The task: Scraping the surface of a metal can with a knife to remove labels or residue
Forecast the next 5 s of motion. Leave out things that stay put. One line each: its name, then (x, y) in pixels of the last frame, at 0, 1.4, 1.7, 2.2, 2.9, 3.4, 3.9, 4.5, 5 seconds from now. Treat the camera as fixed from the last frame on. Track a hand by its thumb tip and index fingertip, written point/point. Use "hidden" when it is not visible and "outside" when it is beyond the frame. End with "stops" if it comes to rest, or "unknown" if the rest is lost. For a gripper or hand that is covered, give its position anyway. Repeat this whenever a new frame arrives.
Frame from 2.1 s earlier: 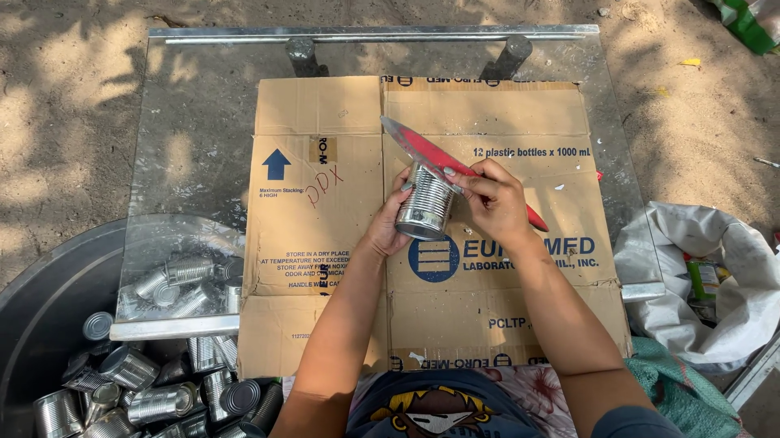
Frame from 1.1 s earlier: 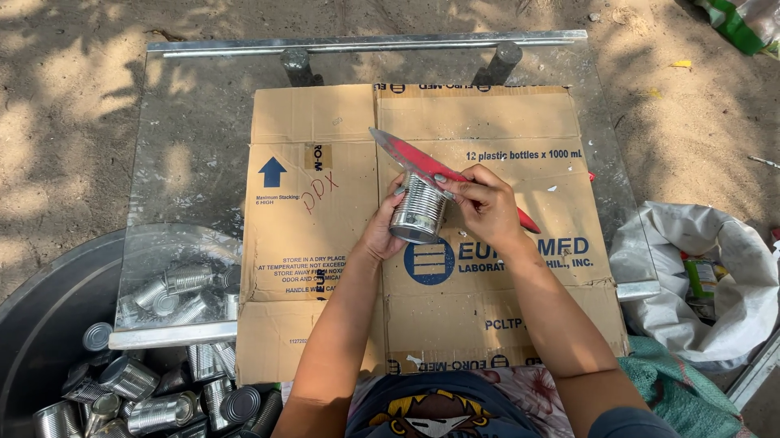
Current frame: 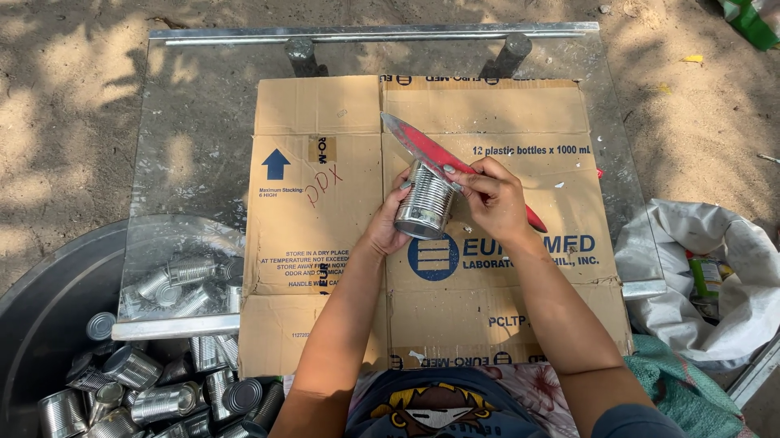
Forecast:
red kitchen knife: (458, 169) (457, 173) (456, 174) (453, 180) (449, 173) (452, 181) (453, 172) (454, 177) (451, 189)
right hand: (459, 181)/(448, 176) (462, 186)/(446, 180) (458, 188)/(445, 180) (457, 193)/(444, 187) (427, 230)/(442, 178) (428, 222)/(440, 183) (430, 228)/(444, 177) (429, 226)/(443, 180) (429, 222)/(440, 192)

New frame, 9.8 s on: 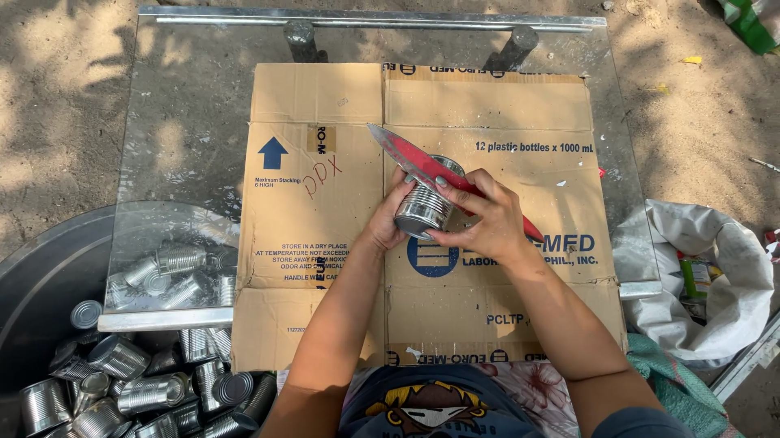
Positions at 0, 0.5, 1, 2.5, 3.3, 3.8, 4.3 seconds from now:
red kitchen knife: (452, 179) (450, 177) (458, 165) (452, 183) (462, 180) (476, 172) (484, 181)
right hand: (428, 227)/(437, 184) (427, 228)/(436, 180) (427, 228)/(449, 170) (456, 196)/(442, 190) (464, 188)/(447, 185) (456, 180)/(474, 142) (433, 179)/(439, 164)

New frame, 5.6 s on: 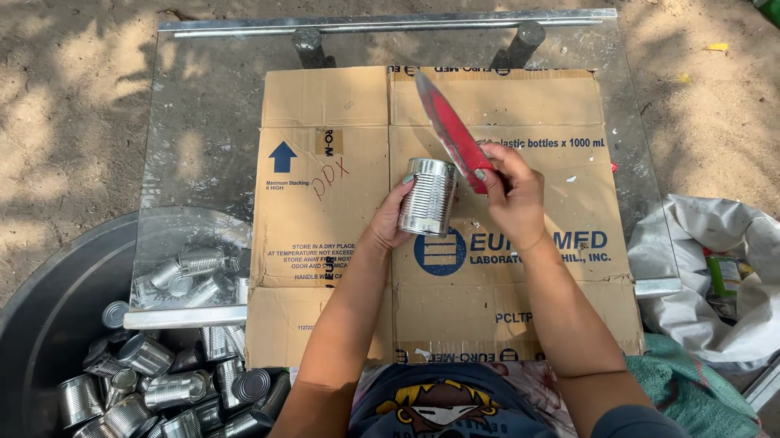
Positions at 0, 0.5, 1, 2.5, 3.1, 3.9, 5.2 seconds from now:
red kitchen knife: (472, 158) (488, 153) (464, 172) (465, 180) (457, 190) (464, 184) (460, 179)
left hand: (408, 178)/(427, 173) (427, 193)/(429, 161) (425, 190)/(427, 166) (419, 182)/(424, 165) (419, 185)/(429, 176) (421, 180)/(432, 174) (416, 176)/(430, 173)
right hand: (481, 170)/(480, 148) (499, 156)/(481, 143) (475, 174)/(460, 160) (447, 199)/(446, 181) (448, 212)/(449, 195) (438, 215)/(443, 186) (464, 186)/(448, 183)

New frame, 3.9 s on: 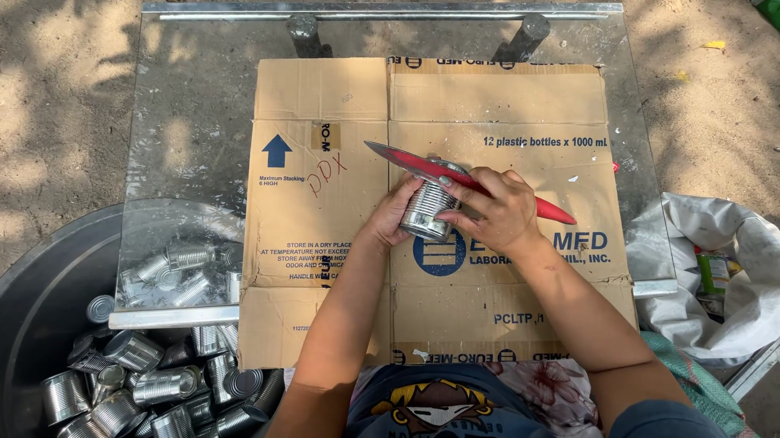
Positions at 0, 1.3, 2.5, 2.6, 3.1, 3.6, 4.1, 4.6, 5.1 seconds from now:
right hand: (437, 213)/(443, 183) (464, 183)/(448, 180) (469, 184)/(449, 182) (460, 193)/(448, 193) (468, 185)/(452, 182) (469, 184)/(446, 182) (466, 187)/(456, 180) (468, 189)/(456, 185) (463, 198)/(448, 194)

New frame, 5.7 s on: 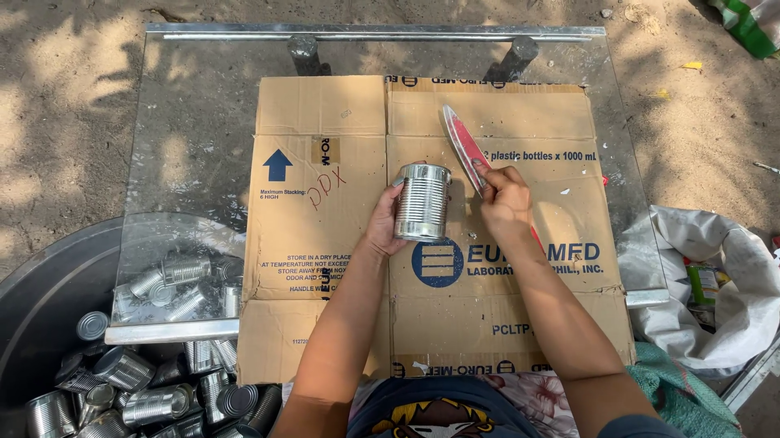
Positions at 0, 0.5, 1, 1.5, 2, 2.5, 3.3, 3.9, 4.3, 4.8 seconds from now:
red kitchen knife: (483, 174) (494, 192) (494, 192) (494, 192) (494, 192) (494, 192) (483, 179) (447, 191) stops
left hand: (398, 180)/(420, 180) (409, 187)/(427, 166) (405, 185)/(412, 155) (401, 184)/(414, 156) (405, 191)/(420, 161) (404, 187)/(418, 162) (397, 177)/(425, 175) (407, 181)/(426, 181) (409, 184)/(420, 175) (410, 176)/(427, 179)
right hand: (487, 188)/(476, 175) (429, 208)/(438, 177) (472, 184)/(486, 151) (438, 204)/(432, 165) (457, 174)/(451, 161) (486, 166)/(480, 148) (489, 186)/(502, 140) (424, 233)/(425, 194) (426, 226)/(427, 191) (427, 221)/(429, 190)

